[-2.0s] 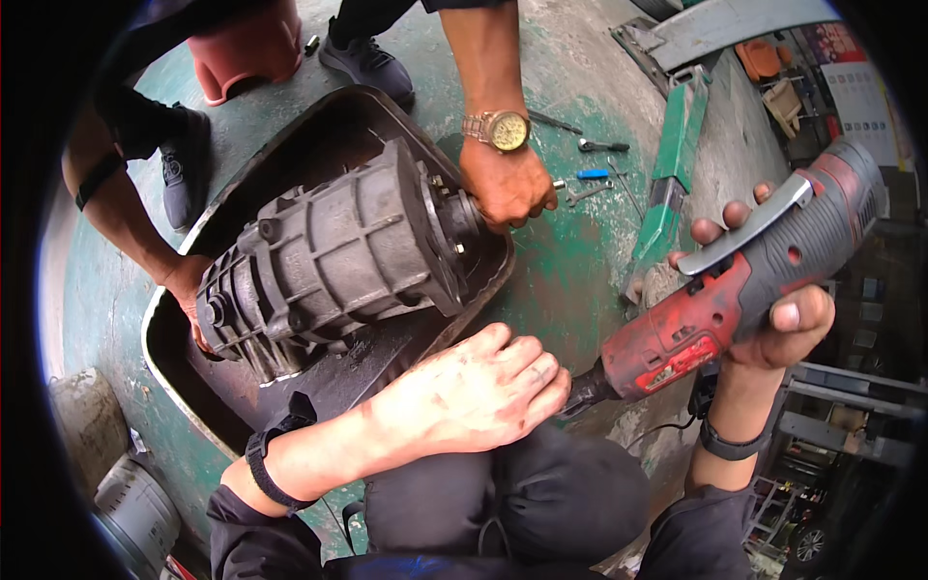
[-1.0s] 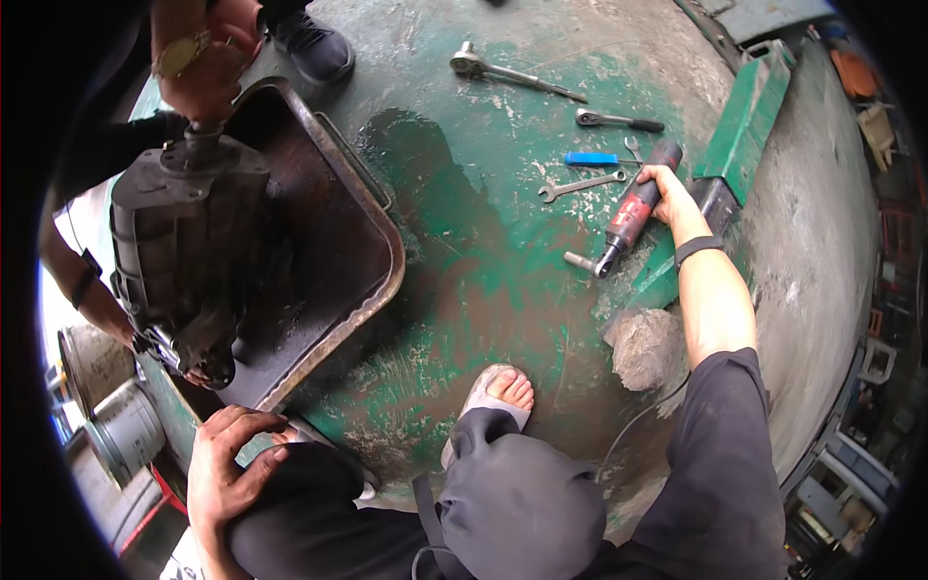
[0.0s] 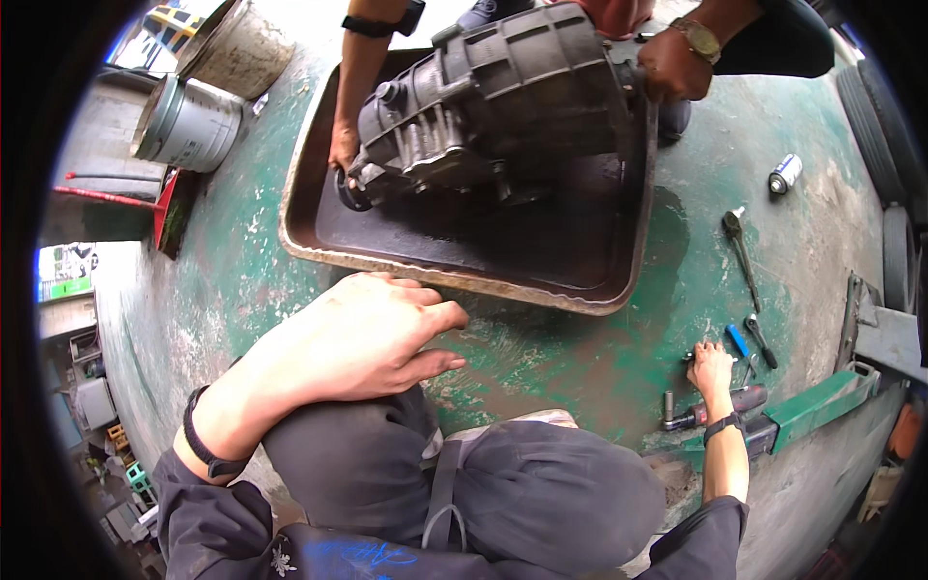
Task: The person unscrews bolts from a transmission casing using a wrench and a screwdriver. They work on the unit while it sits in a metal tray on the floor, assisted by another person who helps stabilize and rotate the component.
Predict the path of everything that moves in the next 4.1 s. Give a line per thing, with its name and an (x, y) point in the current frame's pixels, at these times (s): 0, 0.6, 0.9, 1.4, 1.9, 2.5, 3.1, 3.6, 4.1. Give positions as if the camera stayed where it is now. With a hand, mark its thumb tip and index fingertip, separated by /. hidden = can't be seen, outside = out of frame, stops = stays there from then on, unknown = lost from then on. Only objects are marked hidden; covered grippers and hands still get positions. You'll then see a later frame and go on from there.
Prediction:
silver combination wrench: (693, 357) (665, 348) (422, 300) (520, 247) (423, 237) (426, 294) (283, 161) (309, 146) (338, 131)
grey metal transmission casing: (493, 104) (493, 104) (493, 104) (493, 104) (493, 104) (493, 104) (527, 118) (525, 200) (525, 241)
left hand: (451, 365)/(449, 321) (505, 366)/(493, 324) (478, 328)/(504, 272) (490, 379)/(503, 362) (495, 358)/(505, 344) (451, 370)/(448, 344) (290, 155)/(309, 157) (352, 136)/(370, 137) (344, 153)/(362, 154)
right hand: (699, 359)/(700, 352) (671, 325)/(661, 324) (607, 300)/(566, 272) (607, 241)/(602, 237) (554, 242)/(568, 252) (509, 322)/(507, 325) (733, 164)/(692, 157) (716, 197)/(701, 207) (710, 256)/(695, 252)

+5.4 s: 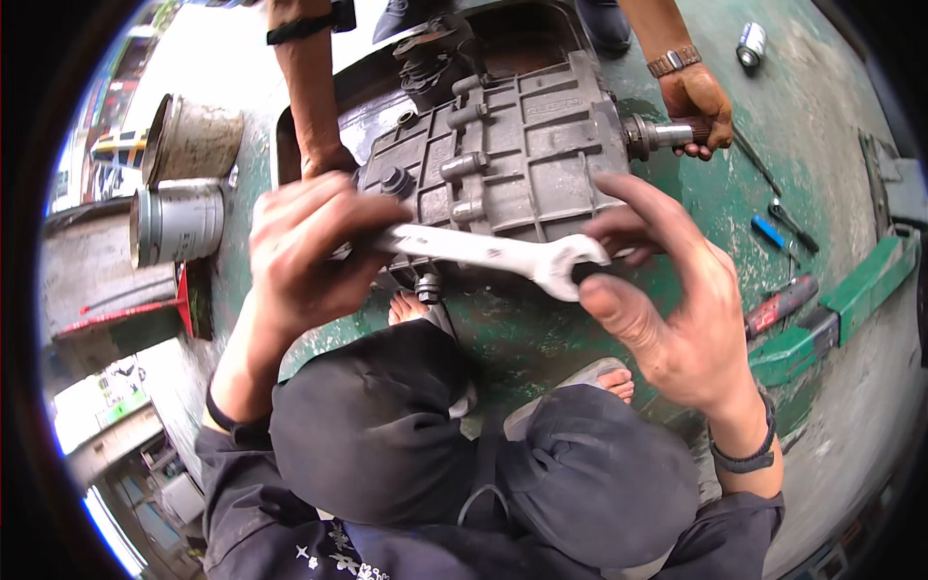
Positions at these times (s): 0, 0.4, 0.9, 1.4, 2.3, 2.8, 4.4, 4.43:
silver combination wrench: (471, 249) (555, 144) (562, 87) (531, 73) (525, 99) (488, 132) (509, 118) (507, 119)
small steel casing bolt: hidden hidden (532, 147) (532, 147) (513, 152) (477, 156) (524, 149) (523, 149)
left hand: (381, 234)/(390, 206) (485, 218)/(507, 126) (499, 169)/(502, 133) (479, 158)/(478, 134) (485, 172)/(484, 134) (487, 173)/(493, 137) (506, 169)/(493, 137) (506, 169)/(493, 137)
right hand: (579, 300)/(609, 191) (609, 89)/(564, 120) outside/(566, 26) (523, 13)/(545, 41) (502, 16)/(526, 32) (487, 39)/(486, 65) (480, 20)/(494, 32) (480, 21)/(495, 34)

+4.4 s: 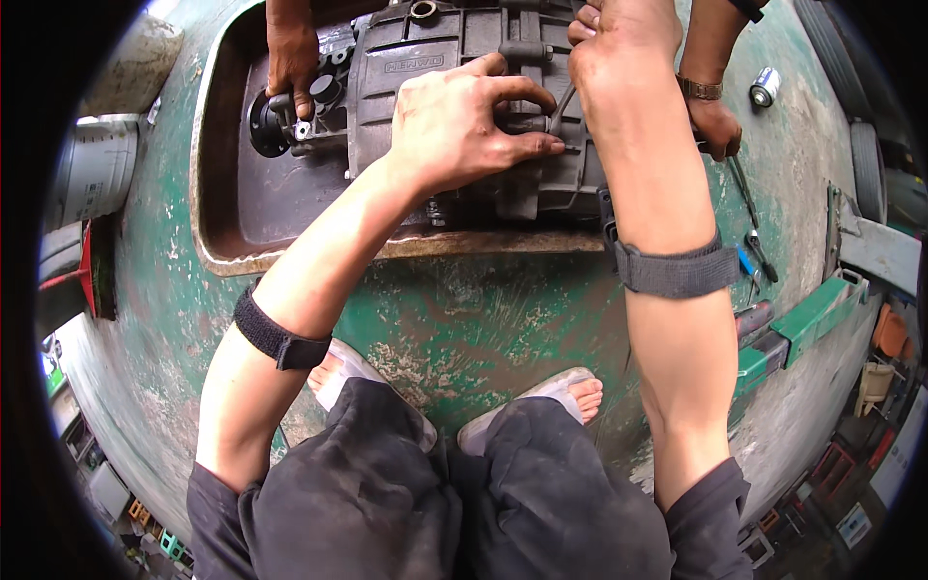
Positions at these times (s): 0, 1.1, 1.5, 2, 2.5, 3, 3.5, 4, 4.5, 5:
silver combination wrench: (571, 87) (582, 189) (653, 183) (592, 81) (580, 173) (585, 163) (611, 83) (600, 103) (654, 172) (583, 78)
right hand: outside (568, 258)/(594, 275) (771, 240)/(709, 250) outside/(637, 3) (602, 218)/(604, 244) (652, 209)/(623, 236) outside/(664, 9) (672, 26)/(669, 76) (775, 195)/(723, 233) outside

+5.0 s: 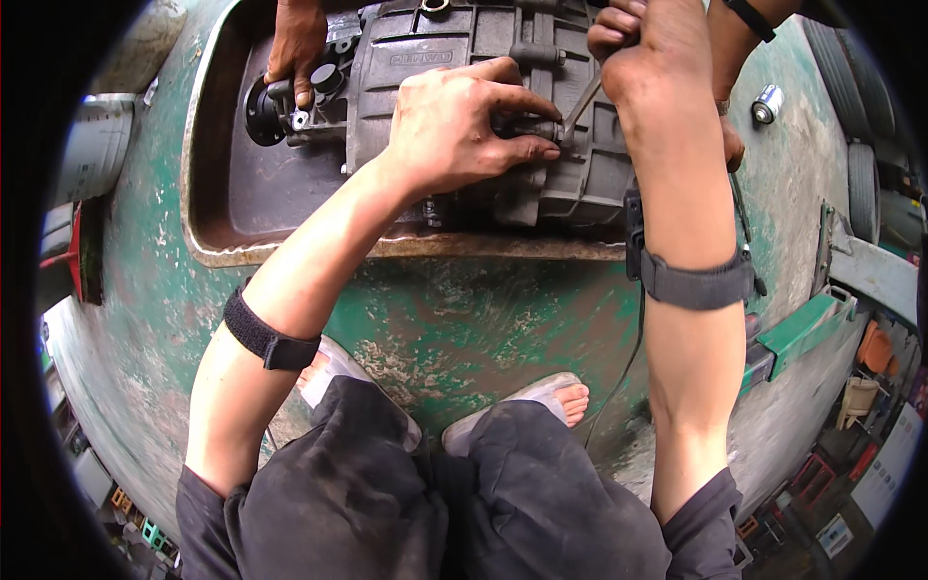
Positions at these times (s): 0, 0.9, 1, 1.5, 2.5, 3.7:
silver combination wrench: (594, 87) (671, 135) (650, 102) (594, 125) (608, 91) (604, 92)
left hand: (546, 150)/(549, 111) (549, 152)/(544, 108) (551, 152)/(546, 102) (550, 149)/(549, 108) (555, 152)/(555, 107) (565, 144)/(559, 98)
right hand: outside (778, 123)/(770, 164) (718, 26)/(729, 56) (654, 81)/(660, 121) outside/(671, 20) outside/(713, 27)

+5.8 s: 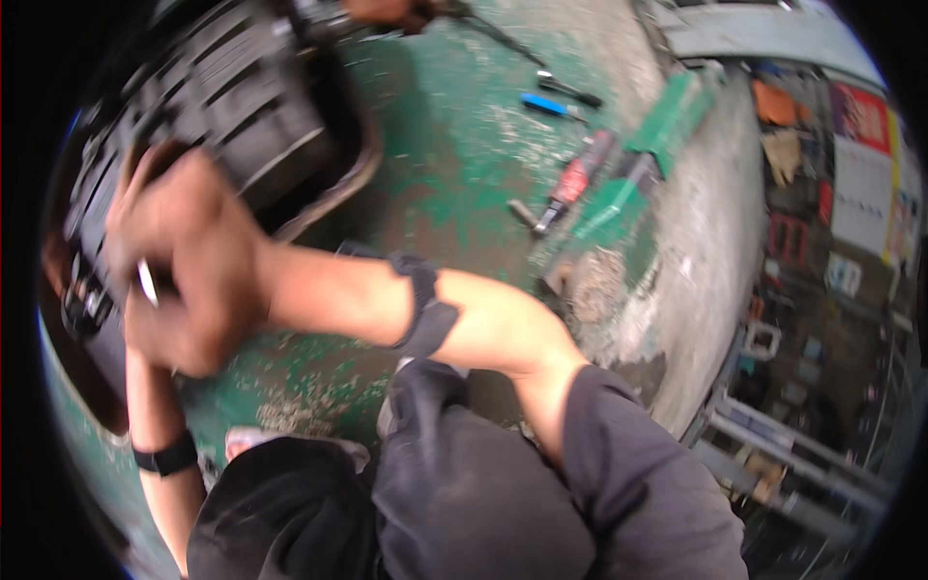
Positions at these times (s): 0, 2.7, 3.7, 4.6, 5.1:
silver combination wrench: (148, 275) hidden (138, 139) (163, 108) (243, 138)
left hand: (183, 142)/(195, 137) (295, 115)/(272, 89) (232, 159)/(200, 137) (234, 147)/(200, 125) (233, 157)/(202, 128)

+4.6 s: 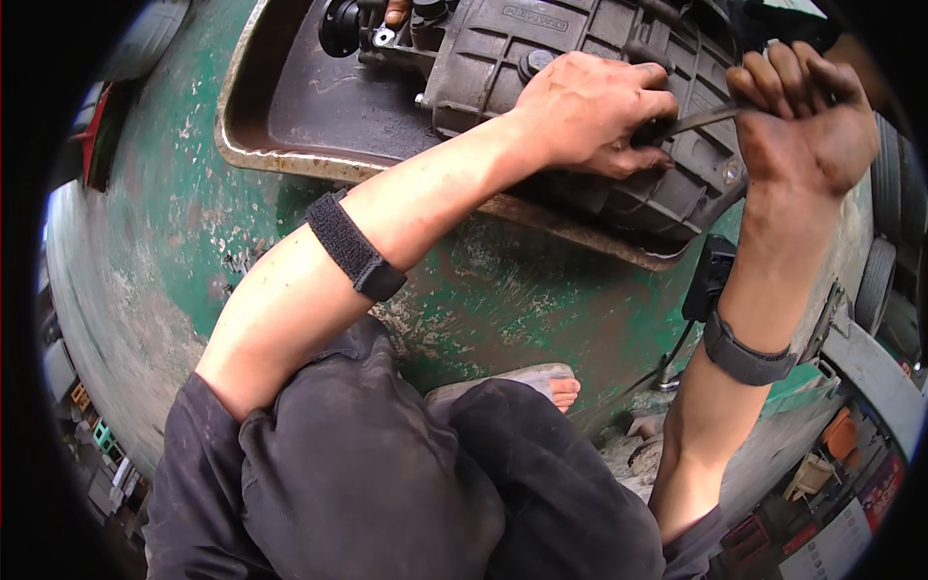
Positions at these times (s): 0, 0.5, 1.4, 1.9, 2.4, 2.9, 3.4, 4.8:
silver combination wrench: (721, 113) (705, 198) (687, 211) (718, 155) (687, 126) (725, 184) (727, 167) (719, 194)
left hand: (660, 161)/(660, 113) (647, 161)/(661, 119) (638, 155)/(662, 122) (656, 161)/(662, 119) (651, 158)/(660, 115) (650, 164)/(664, 121) (649, 156)/(657, 114) (649, 164)/(663, 119)
right hand: (817, 58)/(822, 105) (770, 304)/(750, 307) (700, 333)/(705, 329) (817, 187)/(799, 209) (754, 148)/(757, 192) (819, 239)/(799, 253) (803, 176)/(786, 213) (802, 267)/(780, 279)

